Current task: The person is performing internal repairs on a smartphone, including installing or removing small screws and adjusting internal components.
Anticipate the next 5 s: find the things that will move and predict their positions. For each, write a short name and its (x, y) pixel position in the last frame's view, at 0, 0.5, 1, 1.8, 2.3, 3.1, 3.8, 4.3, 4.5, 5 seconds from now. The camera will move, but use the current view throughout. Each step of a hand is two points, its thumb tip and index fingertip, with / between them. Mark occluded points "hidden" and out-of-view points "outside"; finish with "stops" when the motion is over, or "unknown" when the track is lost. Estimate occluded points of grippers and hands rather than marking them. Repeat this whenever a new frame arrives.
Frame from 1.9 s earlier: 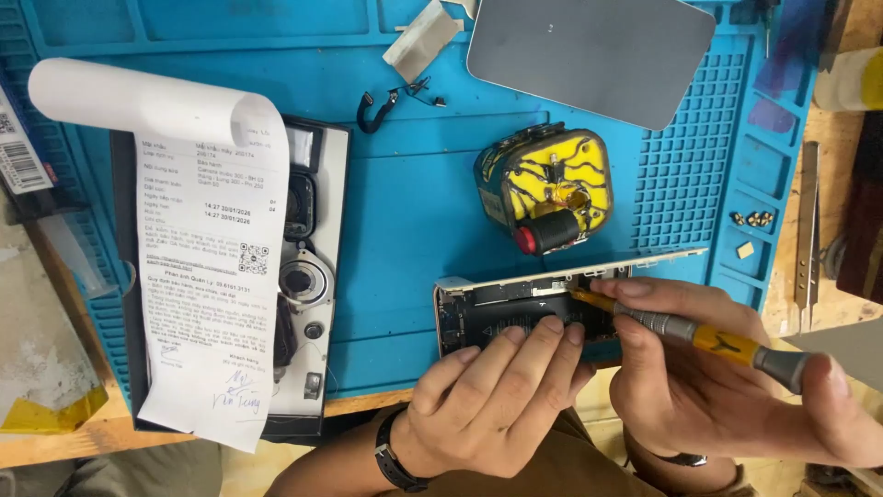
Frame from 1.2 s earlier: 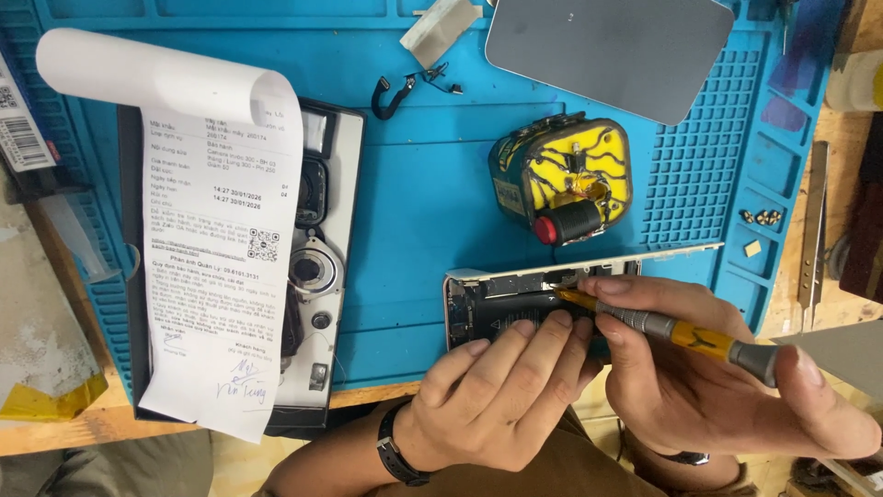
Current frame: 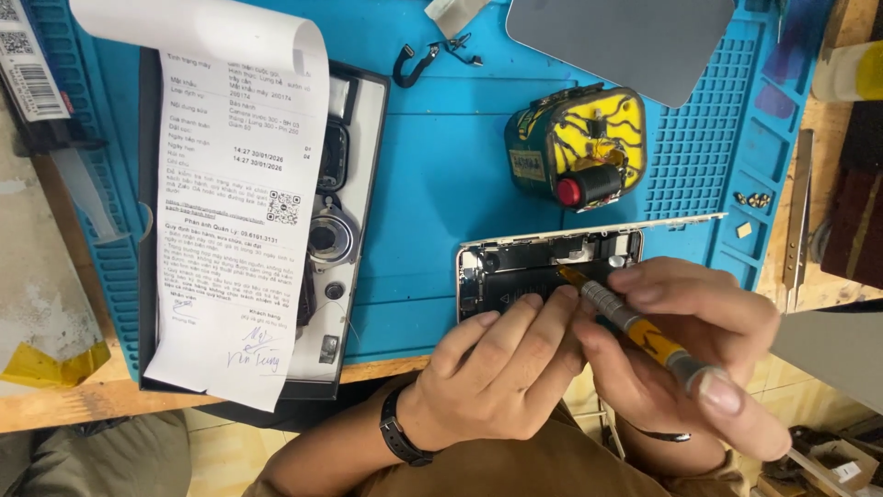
yellow and grey screwdriver with Y mark: (635, 327) (646, 331) (674, 335) (789, 313) (763, 331) outside hidden hidden hidden hidden
worn yellow screwdriver with silver cap: hidden hidden hidden hidden hidden hidden hidden hidden (869, 384) (721, 329)
left hand: (589, 352)/(572, 334) (600, 357)/(579, 338) (603, 359)/(588, 330) (618, 355)/(613, 327) (629, 357)/(623, 334) (622, 381)/(624, 359) (623, 379)/(614, 359) (608, 364)/(602, 342) (606, 363)/(594, 336) (601, 360)/(587, 326)
right hand: (584, 300)/(709, 388) (574, 312)/(722, 391) (606, 301)/(796, 391) (780, 300)/(738, 257) (713, 299)/(736, 284) outside unknown

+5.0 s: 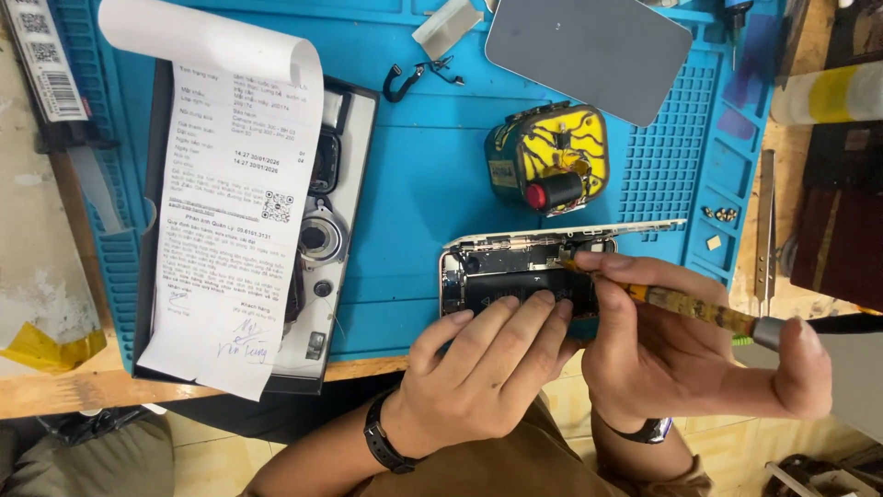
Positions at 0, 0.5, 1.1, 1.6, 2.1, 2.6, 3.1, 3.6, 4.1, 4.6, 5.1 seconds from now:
worn yellow screwdriver with silver cap: (676, 301) (653, 307) (649, 320) (630, 321) (650, 325) (752, 355) (861, 263) (862, 240) (864, 237) (865, 237) (853, 251)
small silver metal bracket: (548, 262) (548, 262) (548, 262) (548, 262) (548, 262) (548, 262) (610, 242) (677, 220) (674, 218) (685, 217) (693, 220)
left hand: (578, 345)/(567, 314) (569, 342)/(561, 321) (577, 343)/(566, 317) (579, 346)/(568, 317) (584, 345)/(565, 327) (589, 351)/(578, 321) (638, 366)/(631, 346) (688, 289)/(714, 251) (686, 271)/(715, 224) (696, 275)/(712, 225) (693, 298)/(723, 246)
right hand: (623, 276)/(773, 328) (596, 274)/(742, 356) (623, 340)/(722, 375) (589, 311)/(727, 379) (578, 294)/(750, 389) (670, 303)/outside (769, 241)/outside (774, 228)/outside (772, 229)/outside (775, 229)/outside (776, 234)/outside

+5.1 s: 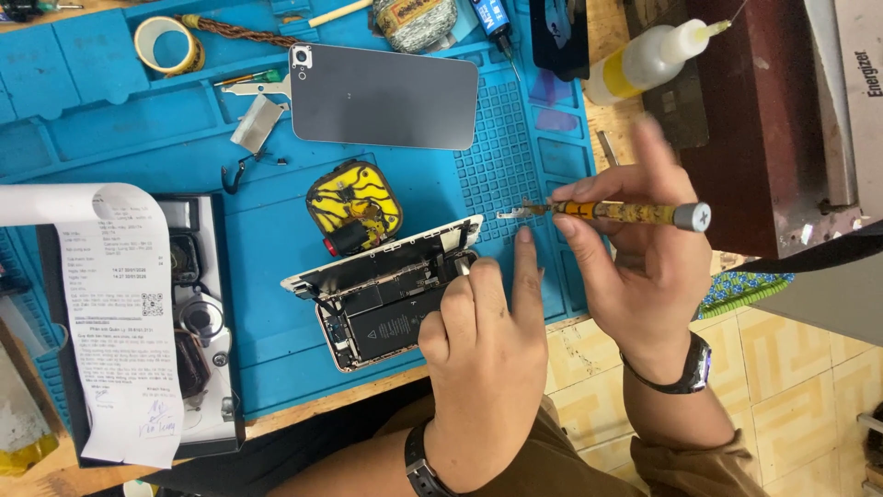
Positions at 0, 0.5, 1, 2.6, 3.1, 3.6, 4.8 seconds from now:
worn yellow screwdriver with silver cap: (617, 213) (564, 284) (559, 284) hidden hidden hidden hidden
left hand: (508, 287)/(525, 234) (553, 356)/(547, 334) (554, 410)/(562, 388) (490, 250)/(514, 321) outside (322, 439)/(342, 412) (352, 376)/(369, 347)
right hand: (563, 212)/(640, 140) (529, 262)/(520, 240) (521, 257)/(519, 241) unknown

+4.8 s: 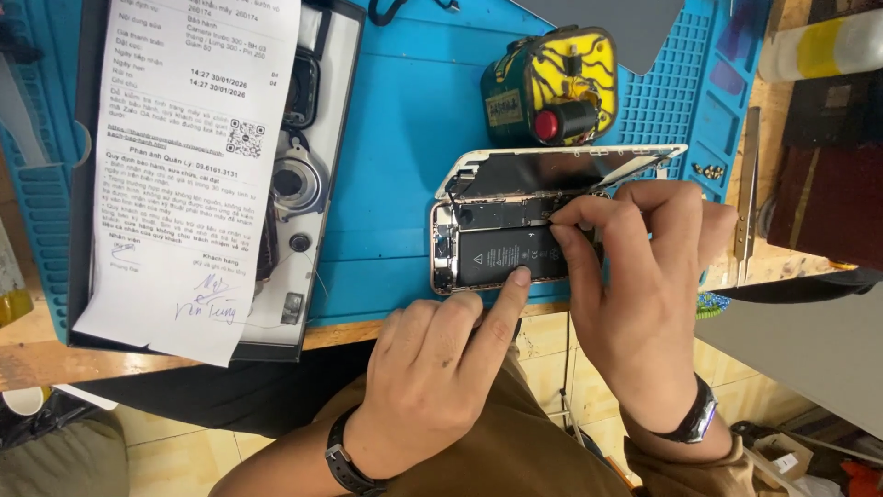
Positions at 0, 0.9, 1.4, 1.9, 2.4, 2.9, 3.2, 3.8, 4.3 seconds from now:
white phone display assembly: (557, 171) (557, 171) (557, 171) (557, 171) (557, 171) (557, 171) (557, 171) (561, 160) outside
left hand: (491, 307)/(522, 276) (498, 279)/(540, 218) (493, 280)/(538, 216) (492, 276)/(533, 218) (449, 302)/(462, 252) (441, 304)/(455, 253) (415, 315)/(448, 338) (501, 311)/(514, 260) (514, 321)/(539, 277)
right hand: (570, 215)/(571, 214) (631, 244)/(575, 221) (642, 250)/(581, 217) (650, 272)/(596, 256) (526, 231)/(469, 236) (500, 238)/(445, 223) (463, 263)/(462, 217) (641, 176)/(684, 138) outside

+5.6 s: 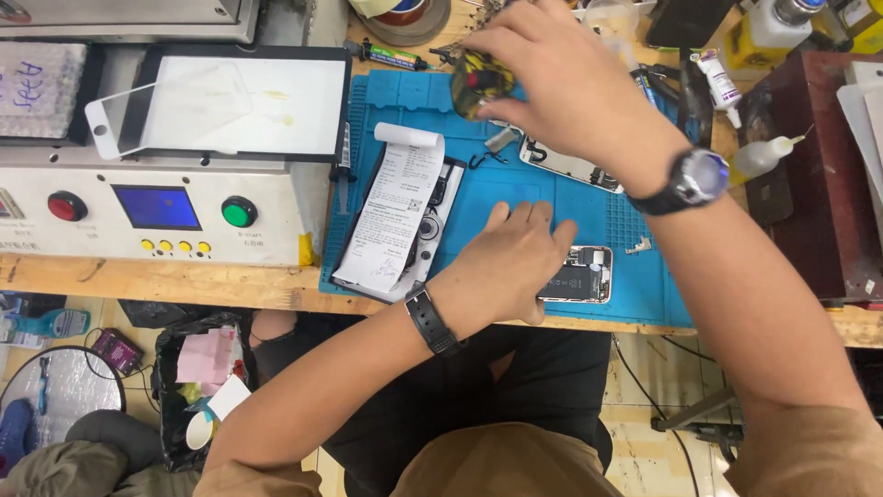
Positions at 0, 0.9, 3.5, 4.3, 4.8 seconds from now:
worn yellow screwdriver with silver cap: hidden hidden (619, 201) (553, 164) (640, 281)
opened smartphone body with battery: (566, 273) (532, 274) (519, 277) stops
yellow and green tin with red button: (481, 83) (402, 122) stops
left hand: (529, 306)/(548, 247) (564, 259)/(566, 256) (552, 302)/(532, 256) (557, 311)/(531, 252) (553, 316)/(529, 261)

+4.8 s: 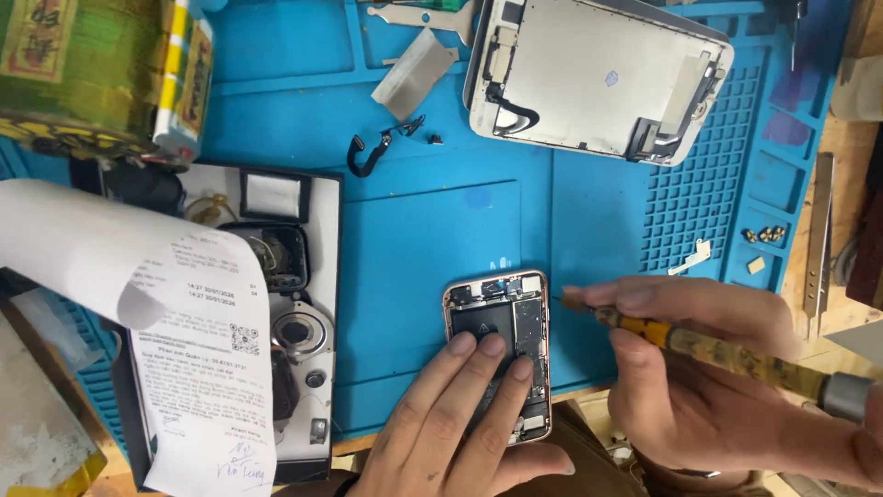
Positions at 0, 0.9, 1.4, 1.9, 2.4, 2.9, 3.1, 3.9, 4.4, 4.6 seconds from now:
worn yellow screwdriver with silver cap: (717, 352) (652, 363) (669, 422) (667, 398) (747, 409) (713, 396) (696, 392) (691, 418) (798, 458) (731, 415)
left hand: (581, 465)/(527, 364) (580, 466)/(531, 368) (575, 464)/(530, 385) (573, 466)/(528, 387) (576, 472)/(531, 391) (577, 478)/(528, 395) (577, 480)/(526, 394) (577, 485)/(527, 397) stops
right hand: (612, 341)/(600, 292) (570, 351)/(606, 310) (610, 420)/outside (576, 389)/outside unknown

